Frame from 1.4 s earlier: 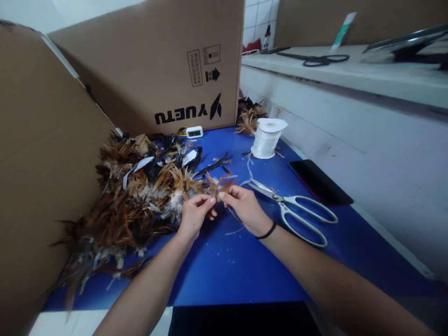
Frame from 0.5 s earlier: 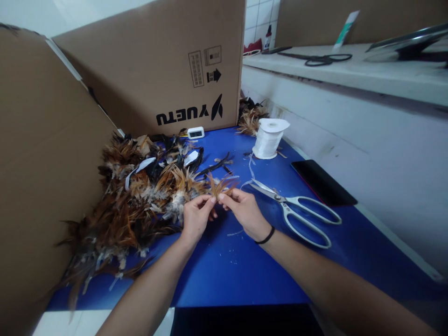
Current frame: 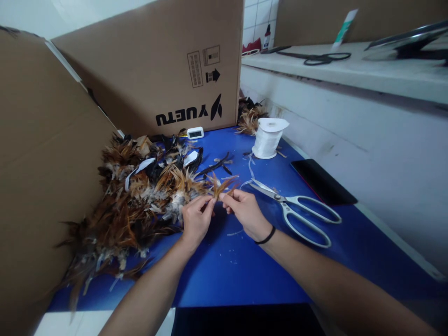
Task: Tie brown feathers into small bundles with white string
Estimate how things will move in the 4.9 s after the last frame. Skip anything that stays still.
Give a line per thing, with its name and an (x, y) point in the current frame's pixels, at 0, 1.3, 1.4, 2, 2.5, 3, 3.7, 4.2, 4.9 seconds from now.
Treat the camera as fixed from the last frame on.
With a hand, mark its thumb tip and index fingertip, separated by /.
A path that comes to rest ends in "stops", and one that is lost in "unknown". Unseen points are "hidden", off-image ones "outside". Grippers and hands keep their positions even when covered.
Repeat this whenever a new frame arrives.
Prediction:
left hand: (214, 200)/(216, 200) (216, 204)/(221, 202) (216, 204)/(221, 202) (216, 203)/(221, 202) (215, 205)/(221, 203) (214, 197)/(216, 201) (217, 200)/(219, 207) (219, 205)/(218, 214) (219, 203)/(220, 207)
right hand: (219, 193)/(225, 203) (221, 197)/(225, 205) (220, 196)/(225, 205) (220, 195)/(224, 203) (220, 195)/(223, 203) (217, 199)/(220, 199) (219, 198)/(220, 202) (218, 205)/(219, 205) (219, 199)/(220, 203)

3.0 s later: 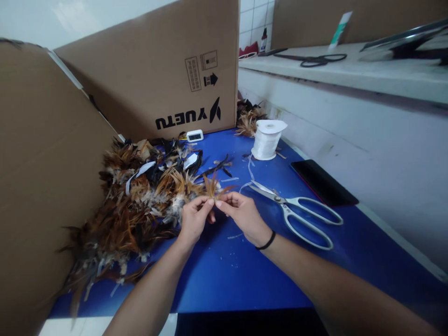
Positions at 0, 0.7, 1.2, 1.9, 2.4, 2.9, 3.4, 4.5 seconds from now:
small bunch of brown feathers: (212, 190) (216, 191) (216, 194) (221, 191) (221, 191) (222, 190) (222, 190) (186, 181)
left hand: (213, 200)/(215, 204) (217, 203)/(219, 210) (219, 208)/(218, 218) (219, 206)/(220, 210) (219, 205)/(221, 212) (218, 205)/(220, 209) (217, 204)/(221, 209) (193, 192)/(192, 199)
right hand: (217, 202)/(220, 202) (218, 201)/(220, 205) (217, 208)/(219, 208) (218, 202)/(220, 206) (219, 201)/(221, 206) (219, 202)/(221, 208) (218, 202)/(221, 207) (230, 196)/(228, 196)

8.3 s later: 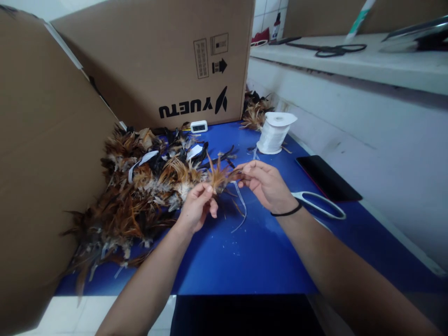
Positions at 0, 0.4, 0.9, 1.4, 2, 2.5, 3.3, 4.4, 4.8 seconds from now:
left hand: (213, 187)/(212, 193) (218, 189)/(214, 194) (219, 189)/(216, 194) (215, 187)/(213, 191) (221, 192)/(219, 198) (223, 194)/(220, 200) (222, 196)/(220, 203) (218, 192)/(218, 197) (212, 190)/(212, 197)
right hand: (243, 169)/(247, 173) (241, 171)/(242, 174) (219, 193)/(220, 189) (224, 185)/(226, 185) (224, 188)/(222, 182) (224, 188)/(223, 184) (223, 191)/(223, 187) (224, 187)/(225, 188) (225, 186)/(224, 187)

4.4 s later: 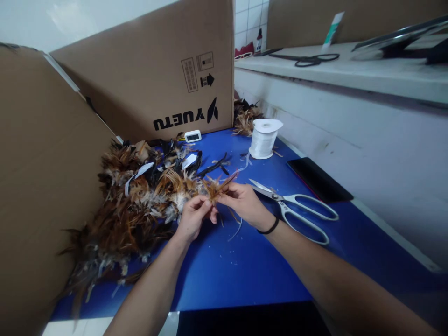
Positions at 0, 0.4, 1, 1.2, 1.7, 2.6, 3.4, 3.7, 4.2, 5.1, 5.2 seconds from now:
small bunch of brown feathers: (216, 190) (211, 188) (200, 181) (208, 186) (191, 180) (154, 177) (195, 179) (200, 181) (204, 183) (209, 187) (209, 187)
left hand: (211, 202)/(212, 207) (205, 200)/(206, 207) (197, 192)/(197, 197) (204, 194)/(203, 200) (191, 188)/(191, 192) (157, 184)/(161, 189) (193, 191)/(195, 197) (199, 192)/(200, 198) (202, 193)/(202, 199) (207, 200)/(206, 206) (208, 201)/(206, 206)
right hand: (215, 197)/(217, 197) (217, 195)/(217, 196) (218, 204)/(220, 208) (220, 203)/(221, 205) (224, 193)/(225, 196) (206, 193)/(206, 195) (212, 195)/(213, 197) (211, 196)/(214, 198) (207, 201)/(205, 199) (211, 196)/(211, 197) (210, 196)/(212, 198)

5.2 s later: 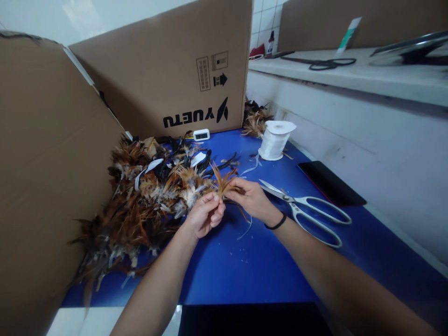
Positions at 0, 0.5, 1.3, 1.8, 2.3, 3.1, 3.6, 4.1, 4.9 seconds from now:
small bunch of brown feathers: (223, 184) (221, 184) (224, 186) (230, 185) (231, 185) (229, 187) (217, 185) (196, 174) (174, 172)
left hand: (222, 198)/(219, 203) (220, 197)/(218, 203) (218, 196)/(219, 203) (220, 198)/(220, 203) (221, 197)/(223, 201) (224, 199)/(224, 207) (214, 192)/(216, 197) (200, 185)/(199, 189) (179, 179)/(180, 183)
right hand: (224, 193)/(226, 195) (223, 194)/(223, 191) (222, 200)/(221, 195) (222, 199)/(221, 193) (223, 197)/(222, 194) (222, 199)/(223, 196) (220, 199)/(221, 196) (221, 196)/(221, 194) (206, 179)/(201, 179)

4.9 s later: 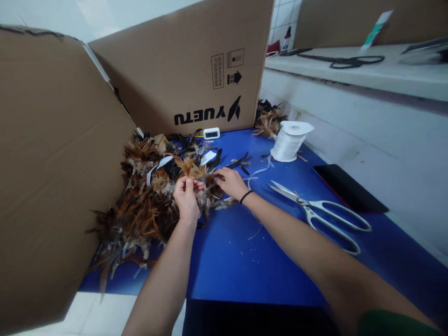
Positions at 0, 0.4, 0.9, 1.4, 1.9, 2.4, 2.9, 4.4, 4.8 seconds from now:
small bunch of brown feathers: (187, 169) (182, 170) (182, 171) (205, 173) (206, 173) (210, 171) (225, 180) (215, 176) (225, 178)
loose brown and grey feather: hidden hidden hidden (217, 174) (228, 177) (238, 182) (232, 194) (235, 185) (237, 188)
left hand: (192, 176)/(192, 181) (187, 177)/(188, 180) (187, 177)/(189, 180) (209, 180)/(208, 184) (210, 182)/(209, 185) (212, 182)/(210, 184) (225, 189)/(225, 192) (219, 185)/(218, 187) (224, 188)/(223, 191)
right hand: (217, 178)/(212, 177) (204, 183)/(208, 186) (205, 183)/(210, 187) (212, 182)/(218, 184) (223, 182)/(224, 190) (235, 188)/(237, 192) (229, 200)/(234, 201) (235, 189)/(240, 193) (236, 190)/(242, 191)

